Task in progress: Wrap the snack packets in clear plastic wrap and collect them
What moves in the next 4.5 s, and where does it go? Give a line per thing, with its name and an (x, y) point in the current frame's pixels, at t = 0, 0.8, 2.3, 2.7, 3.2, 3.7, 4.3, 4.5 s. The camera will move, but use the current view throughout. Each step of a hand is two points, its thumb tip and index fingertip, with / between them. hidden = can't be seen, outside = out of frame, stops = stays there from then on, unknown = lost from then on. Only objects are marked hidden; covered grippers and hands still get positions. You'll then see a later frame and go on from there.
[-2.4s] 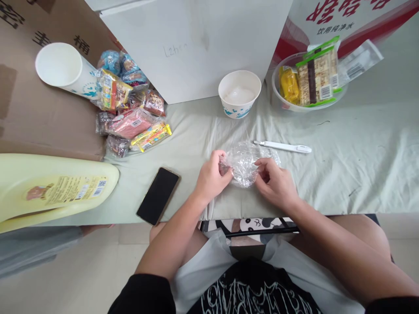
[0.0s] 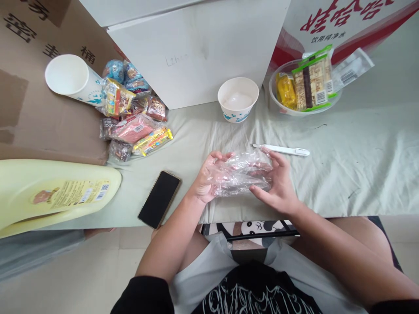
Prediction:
clear plastic wrap: (241, 172) (241, 175) (234, 172) (235, 172) (234, 172) (235, 159) (242, 164) (245, 165)
left hand: (227, 176)/(221, 160) (231, 179)/(232, 162) (224, 163)/(216, 151) (230, 166)/(220, 148) (227, 164)/(216, 151) (222, 159)/(218, 156) (228, 164)/(227, 165) (227, 166)/(225, 164)
right hand: (250, 186)/(266, 152) (259, 178)/(259, 181) (254, 175)/(255, 164) (255, 175)/(257, 166) (253, 177)/(255, 165) (252, 178)/(247, 168) (254, 171)/(250, 167) (261, 166)/(257, 166)

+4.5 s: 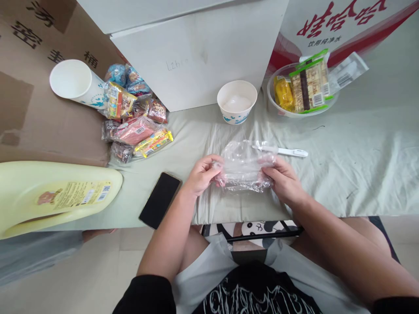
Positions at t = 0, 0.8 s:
left hand: (226, 167)/(224, 165) (216, 158)/(205, 155)

